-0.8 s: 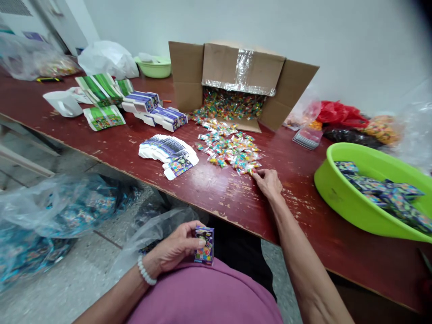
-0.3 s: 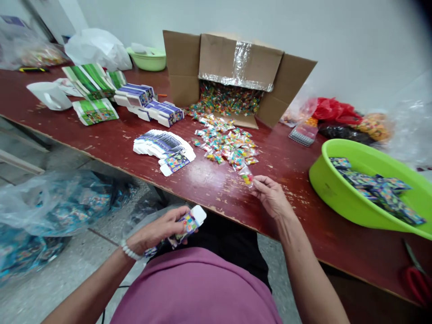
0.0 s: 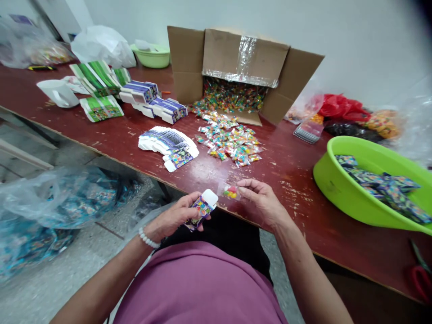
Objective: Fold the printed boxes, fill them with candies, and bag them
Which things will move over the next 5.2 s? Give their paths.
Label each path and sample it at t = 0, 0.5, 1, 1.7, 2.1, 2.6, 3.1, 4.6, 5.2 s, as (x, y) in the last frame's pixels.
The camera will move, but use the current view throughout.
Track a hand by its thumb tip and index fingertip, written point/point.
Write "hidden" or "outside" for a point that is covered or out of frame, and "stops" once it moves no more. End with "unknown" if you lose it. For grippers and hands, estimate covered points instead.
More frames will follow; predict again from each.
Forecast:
purple printed candy box: (200, 211) (203, 218) (207, 221) (200, 220) (200, 221) (200, 221) (195, 219) hidden hidden
small clear candy packet: (231, 193) (221, 211) (216, 213) hidden hidden hidden hidden hidden hidden
purple printed candy box: (181, 157) (181, 157) (181, 157) (181, 157) (181, 157) (181, 157) (181, 157) (181, 157) (186, 165)
left hand: (202, 218)/(211, 204) (202, 232)/(216, 219) (208, 233)/(221, 216) (204, 197)/(214, 206) (204, 197)/(211, 208) (202, 193)/(216, 203) (197, 201)/(208, 192) (179, 165)/(173, 154) (184, 169)/(176, 168)
right hand: (237, 189)/(238, 186) (225, 205)/(222, 203) (221, 204)/(213, 205) (218, 203)/(220, 195) (210, 204)/(206, 204) (205, 206)/(205, 204) (194, 227)/(195, 207) (199, 185)/(195, 184) (204, 177)/(209, 165)

